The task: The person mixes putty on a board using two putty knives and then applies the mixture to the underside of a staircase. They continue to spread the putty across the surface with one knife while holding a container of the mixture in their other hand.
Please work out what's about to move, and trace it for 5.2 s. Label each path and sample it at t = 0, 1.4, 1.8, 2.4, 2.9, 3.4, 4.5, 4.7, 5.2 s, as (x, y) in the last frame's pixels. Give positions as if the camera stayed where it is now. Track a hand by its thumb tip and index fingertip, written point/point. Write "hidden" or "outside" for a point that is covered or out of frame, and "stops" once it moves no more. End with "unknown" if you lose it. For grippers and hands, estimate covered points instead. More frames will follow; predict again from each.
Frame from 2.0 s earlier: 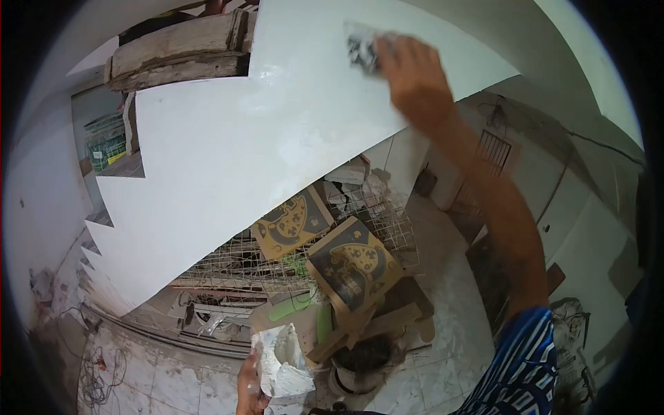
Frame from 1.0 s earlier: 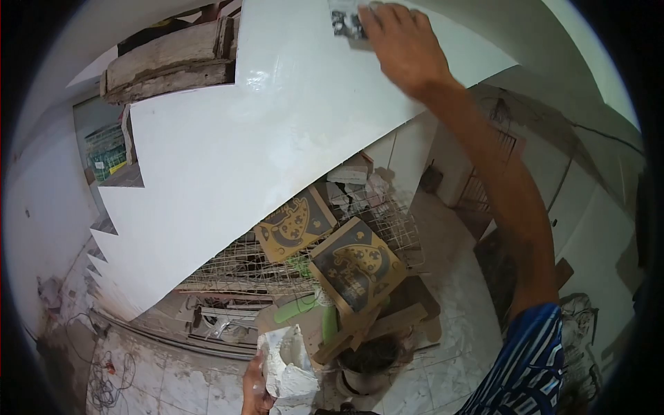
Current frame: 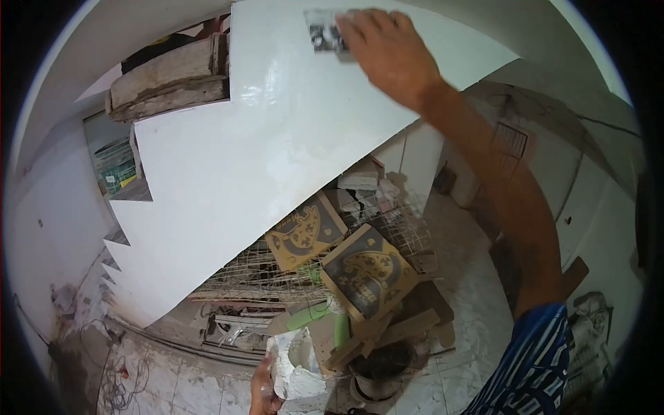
wide steel putty scraper with dark grip: (348, 33) (359, 47) (354, 142) (322, 66) (360, 37) (354, 164) (392, 30) (392, 55) (365, 62)
left hand: (263, 354)/(280, 349) (273, 354)/(288, 347) (276, 354)/(291, 347) (267, 359)/(284, 353) (271, 357)/(286, 350) (276, 357)/(290, 350) stops
right hand: (363, 49)/(346, 22) (367, 62)/(357, 43) (365, 161)/(348, 133) (324, 78)/(316, 65) (377, 50)/(362, 26) (362, 184)/(343, 158) (406, 47)/(391, 20) (401, 69)/(392, 45) (380, 74)/(365, 47)

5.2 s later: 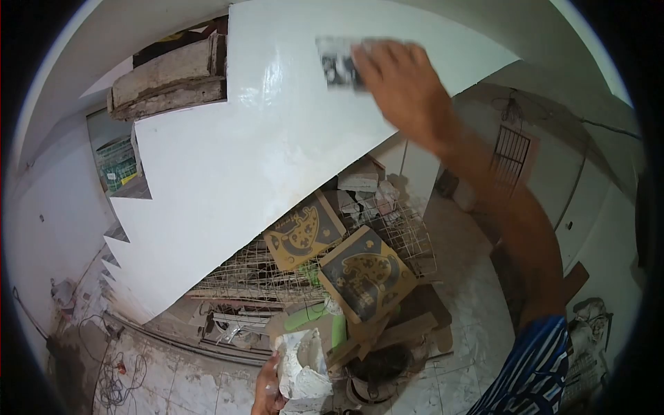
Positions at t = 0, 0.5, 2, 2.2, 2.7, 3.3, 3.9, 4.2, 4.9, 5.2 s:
wide steel putty scraper with dark grip: (361, 63) (361, 148) (389, 39) (384, 135) (353, 21) (315, 165) (284, 25) (289, 163) (310, 36) (304, 193)
wide putty knife heaped with white putty: (303, 365) (299, 367) (302, 367) (299, 368) (300, 367) (293, 367) (275, 372) (268, 375) stops
left hand: (272, 355)/(288, 349) (268, 357)/(285, 352) (274, 360)/(286, 352) (269, 357)/(285, 352) (271, 357)/(285, 351) (264, 358)/(281, 352) (247, 363)/(264, 359) (240, 364)/(258, 359) (235, 368)/(254, 362) (234, 365)/(253, 359)
right hand: (377, 76)/(361, 48) (368, 162)/(351, 138) (404, 53)/(393, 29) (389, 152)/(379, 128) (366, 35)/(360, 13) (325, 185)/(307, 154) (299, 39)/(288, 20) (302, 179)/(280, 153) (328, 54)/(308, 29) (317, 201)/(295, 176)

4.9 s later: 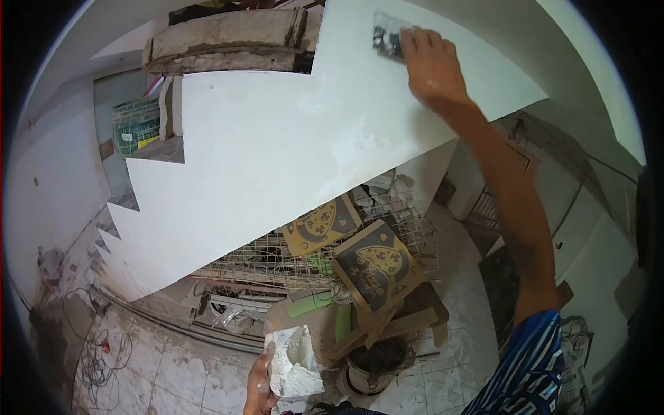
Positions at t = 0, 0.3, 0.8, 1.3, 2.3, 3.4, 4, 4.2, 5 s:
wide steel putty scraper with dark grip: (405, 40) (375, 176) (385, 30) (342, 107) (350, 97) (389, 186) (394, 283) (372, 322) (397, 351)
wide putty knife heaped with white putty: (294, 361) (294, 359) (299, 358) (293, 358) (289, 360) (284, 362) (303, 349) (309, 356) (355, 362)
left hand: (263, 352)/(280, 345) (265, 349)/(282, 342) (269, 346)/(286, 342) (264, 346)/(281, 341) (260, 350)/(278, 344) (256, 349)/(273, 343) (277, 340)/(291, 334) (287, 348)/(299, 341) (338, 355)/(346, 349)
right hand: (416, 60)/(405, 34) (383, 186)/(370, 160) (397, 52)/(389, 28) (357, 118)/(345, 94) (365, 112)/(354, 86) (393, 214)/(388, 192) (407, 296)/(401, 283) (387, 327)/(377, 319) (398, 361)/(398, 351)

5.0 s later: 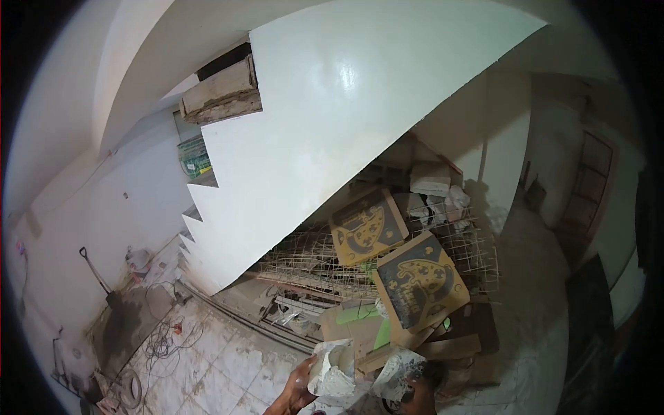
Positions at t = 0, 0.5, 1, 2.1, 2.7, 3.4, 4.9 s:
wide steel putty scraper with dark grip: (399, 376) (424, 288) (337, 25) (353, 59) (333, 189) (332, 60) (271, 221)
wide putty knife heaped with white putty: (332, 370) (321, 366) (270, 359) (269, 349) (271, 349) (264, 350) (255, 328)
left hand: (313, 357)/(330, 356) (302, 352)/(319, 354) (253, 346)/(268, 347) (248, 334)/(267, 333) (250, 334)/(267, 334) (244, 338)/(258, 337) (236, 316)/(255, 315)
right hand: (396, 387)/(402, 376) (424, 317)/(427, 303) (364, 47)/(344, 24) (371, 94)/(360, 67) (340, 204)/(328, 178) (345, 87)/(343, 66) (281, 236)/(275, 218)

